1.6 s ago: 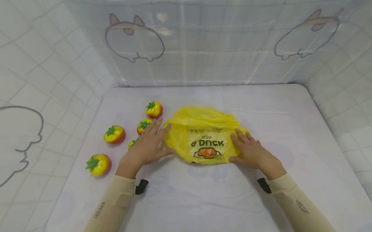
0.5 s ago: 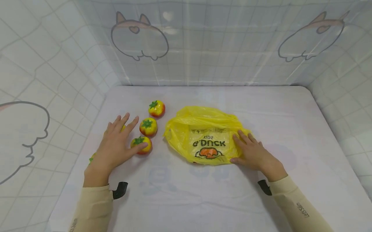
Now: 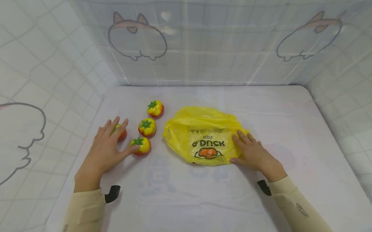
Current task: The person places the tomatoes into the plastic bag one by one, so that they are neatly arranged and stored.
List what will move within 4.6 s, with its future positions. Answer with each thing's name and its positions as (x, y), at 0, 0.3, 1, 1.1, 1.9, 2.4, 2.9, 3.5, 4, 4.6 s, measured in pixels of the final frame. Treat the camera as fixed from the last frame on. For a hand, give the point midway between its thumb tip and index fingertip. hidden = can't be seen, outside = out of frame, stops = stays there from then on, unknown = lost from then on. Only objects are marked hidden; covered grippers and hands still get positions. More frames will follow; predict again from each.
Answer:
red and yellow tomato: (141, 146) (141, 146) (141, 146) (141, 146) (143, 146) (142, 145) (144, 136) (158, 127) (171, 126) (186, 127)
left hand: (126, 134) (124, 137) (127, 146) (130, 147) (135, 145) (134, 144) (137, 135) (152, 127) (166, 125) (181, 128)

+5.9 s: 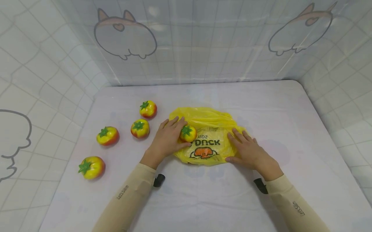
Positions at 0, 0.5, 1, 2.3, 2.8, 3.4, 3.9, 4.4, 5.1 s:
left hand: (183, 135) (184, 134) (184, 133) (160, 128) (147, 129) (137, 128) stops

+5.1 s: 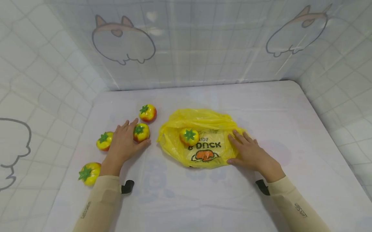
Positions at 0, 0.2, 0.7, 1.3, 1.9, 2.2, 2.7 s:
red and yellow tomato: (141, 133) (141, 133) (139, 129) (145, 119) (164, 117) (174, 117) (189, 121)
left hand: (137, 130) (137, 131) (135, 126) (142, 118) (161, 115) (171, 115) (186, 119)

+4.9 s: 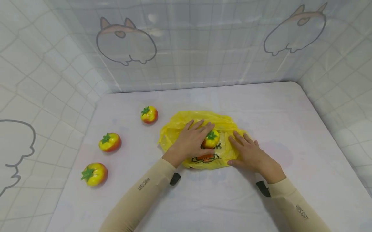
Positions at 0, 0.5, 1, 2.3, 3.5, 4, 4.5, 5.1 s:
left hand: (210, 139) (207, 134) (191, 122) (157, 107) (144, 108) (143, 108) (144, 110) (144, 113)

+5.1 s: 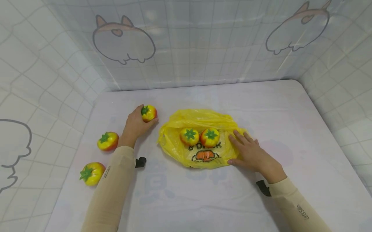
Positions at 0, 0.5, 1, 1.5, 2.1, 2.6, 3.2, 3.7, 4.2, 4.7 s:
red and yellow tomato: (149, 113) (152, 110) (168, 107) (185, 112) (212, 122) (225, 127) (230, 131) (231, 130) (233, 133) (233, 136)
left hand: (143, 112) (147, 109) (164, 106) (182, 111) (211, 121) (224, 128) (229, 132) (230, 132) (231, 135) (231, 138)

